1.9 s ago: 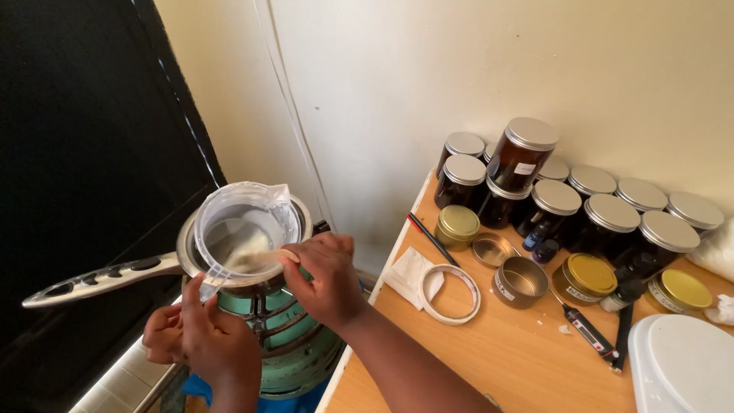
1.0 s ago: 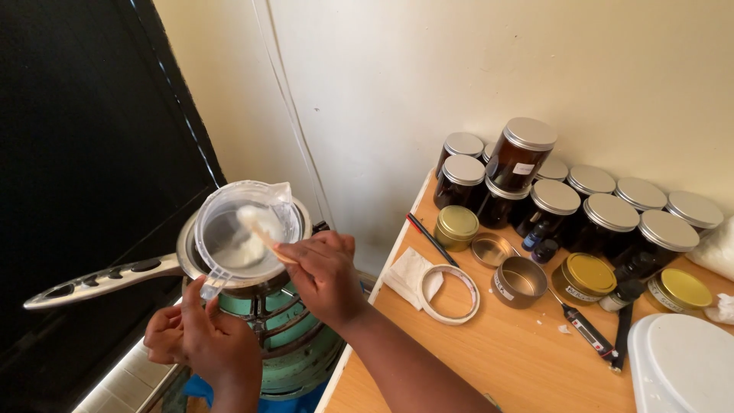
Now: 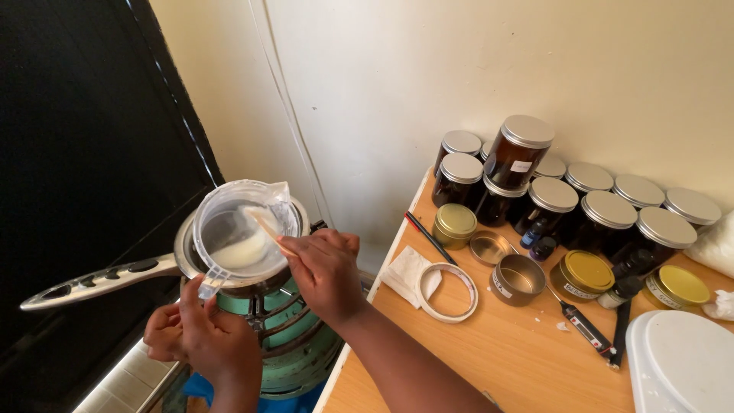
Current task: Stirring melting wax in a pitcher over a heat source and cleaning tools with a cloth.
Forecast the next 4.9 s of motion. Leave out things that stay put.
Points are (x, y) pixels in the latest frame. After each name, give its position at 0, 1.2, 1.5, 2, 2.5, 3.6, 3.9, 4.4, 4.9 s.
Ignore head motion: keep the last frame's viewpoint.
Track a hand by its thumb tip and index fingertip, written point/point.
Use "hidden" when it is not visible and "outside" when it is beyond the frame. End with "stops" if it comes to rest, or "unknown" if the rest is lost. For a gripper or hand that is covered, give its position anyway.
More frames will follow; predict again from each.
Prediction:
clear plastic pitcher: (244, 232) (235, 230) (230, 226) (226, 226) (228, 229) (231, 231) (232, 230) (242, 229) (240, 228)
wooden stirring stick: (271, 232) (266, 255) (241, 248) (241, 248) (241, 248) (241, 248) (241, 248) (255, 261) (276, 237)
left hand: (208, 309)/(199, 278) (200, 295)/(177, 283) (201, 296)/(181, 284) (196, 294)/(162, 288) (188, 296)/(174, 290) (190, 299)/(175, 292) (188, 295)/(177, 291) (202, 304)/(191, 271) (204, 310)/(197, 276)
right hand: (288, 250)/(277, 242) (272, 267)/(277, 227) (272, 266)/(275, 226) (272, 263)/(273, 229) (271, 262)/(272, 229) (275, 261)/(271, 230) (275, 262)/(272, 231) (253, 304)/(265, 247) (276, 259)/(269, 242)

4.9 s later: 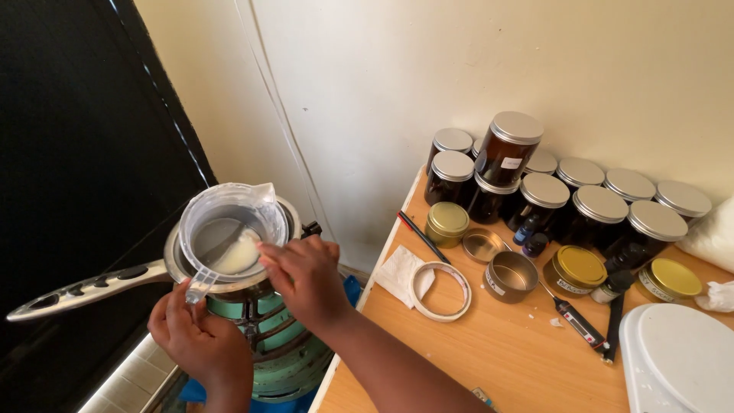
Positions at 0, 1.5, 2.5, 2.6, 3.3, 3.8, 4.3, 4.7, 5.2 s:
wooden stirring stick: (257, 242) (225, 268) (241, 266) (242, 262) (240, 259) (236, 258) (225, 268) (239, 252) (232, 264)
right hand: (267, 262)/(260, 245) (264, 271)/(252, 261) (263, 271)/(252, 262) (264, 266)/(256, 257) (266, 264)/(258, 254) (267, 265)/(254, 254) (270, 261)/(261, 253) (271, 260)/(264, 249) (264, 269)/(252, 256)

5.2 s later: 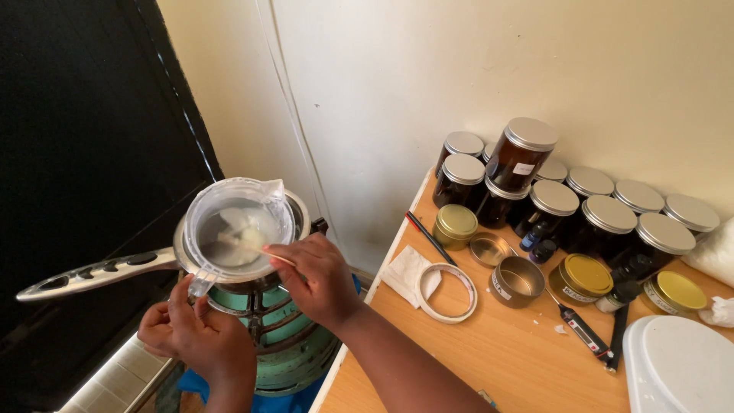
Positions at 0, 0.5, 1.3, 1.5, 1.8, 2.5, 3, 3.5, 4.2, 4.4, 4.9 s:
wooden stirring stick: (266, 251) (273, 247) (269, 233) (271, 248) (267, 252) (274, 249) (266, 231) (262, 255) (277, 252) (285, 244) (260, 248)
left hand: (199, 313)/(193, 282) (199, 310)/(193, 280) (198, 306)/(192, 280) (200, 305)/(192, 279) (200, 308)/(194, 280) (200, 309)/(193, 280) (201, 307)/(195, 279) (199, 306)/(193, 278) (200, 307)/(192, 278) (200, 304)/(192, 279) (196, 291)/(175, 282)
right hand: (275, 262)/(264, 248) (282, 255)/(276, 245) (283, 254)/(274, 241) (280, 257)/(271, 248) (278, 258)/(269, 249) (280, 256)/(275, 247) (280, 260)/(270, 248) (279, 261)/(272, 249) (289, 252)/(281, 243) (285, 254)/(284, 226) (268, 270)/(280, 223)

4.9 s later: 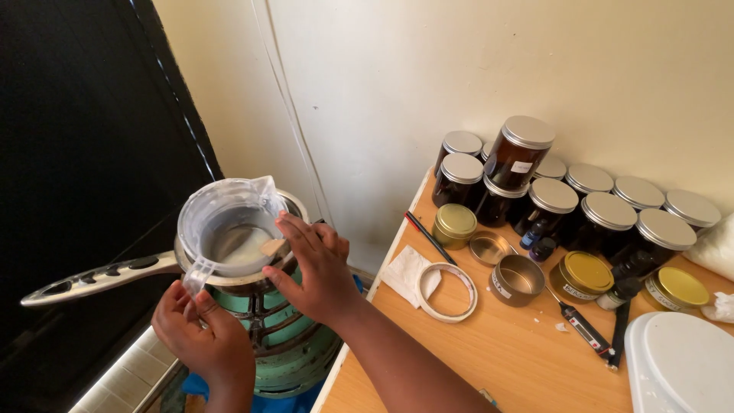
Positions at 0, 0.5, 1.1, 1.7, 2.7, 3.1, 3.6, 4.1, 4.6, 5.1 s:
left hand: (196, 294)/(175, 285) (192, 292)/(160, 287) (191, 295)/(166, 279) (201, 296)/(188, 275) (209, 310)/(200, 284) stops
right hand: (267, 271)/(278, 224) (265, 269)/(270, 226) (275, 265)/(274, 236) (262, 303)/(252, 266) (279, 265)/(257, 256) (271, 269)/(259, 257) (281, 258)/(271, 245) stops

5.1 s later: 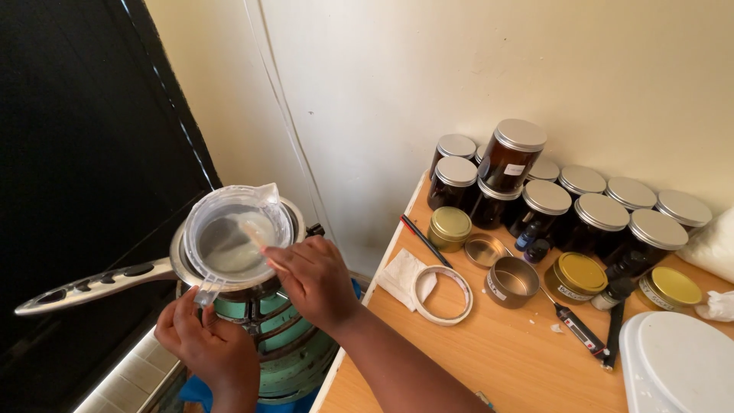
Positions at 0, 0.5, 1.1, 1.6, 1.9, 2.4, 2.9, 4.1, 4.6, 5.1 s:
clear plastic pitcher: (236, 235) (236, 236) (235, 235) (233, 236) (213, 229) (211, 234) (222, 231) (224, 233) (225, 231) (238, 235)
wooden stirring stick: (259, 241) (253, 262) (258, 262) (264, 263) (202, 222) stops
left hand: (205, 314)/(196, 290) (205, 316)/(195, 291) (203, 316)/(195, 290) (200, 310)/(174, 295) (194, 304)/(168, 298) (180, 301)/(150, 296) (191, 294)/(165, 281) (191, 287)/(167, 283) (195, 290)/(161, 280) (197, 300)/(184, 278)
right hand: (274, 263)/(263, 250) (270, 269)/(261, 259) (272, 270)/(262, 260) (262, 276)/(270, 235) (271, 269)/(271, 232) (274, 266)/(267, 222) (274, 267)/(267, 225) (270, 269)/(260, 235) (274, 268)/(267, 239) (272, 257)/(275, 227)

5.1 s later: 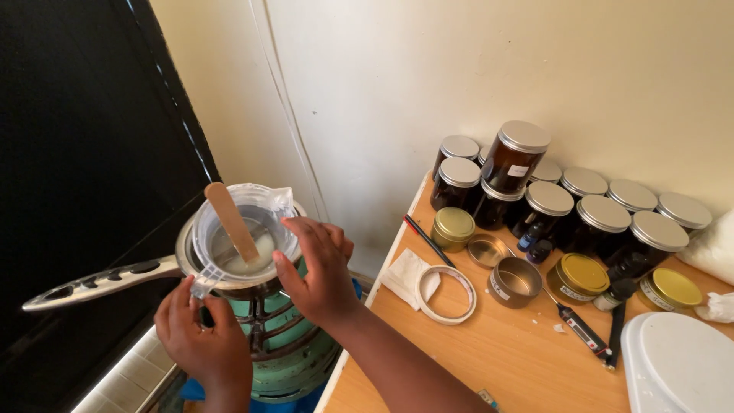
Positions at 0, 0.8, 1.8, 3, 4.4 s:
white paper tissue: (407, 278) (407, 278) (412, 248) (485, 299) (480, 319)
left hand: (204, 298)/(191, 276) (211, 301)/(196, 281) (220, 312)/(193, 287) (446, 279)/(456, 286) (457, 281)/(465, 306)
right hand: (279, 255)/(282, 225) (295, 235)/(295, 226) (426, 265)/(425, 277) (533, 306)/(519, 297) (497, 402)/(480, 321)

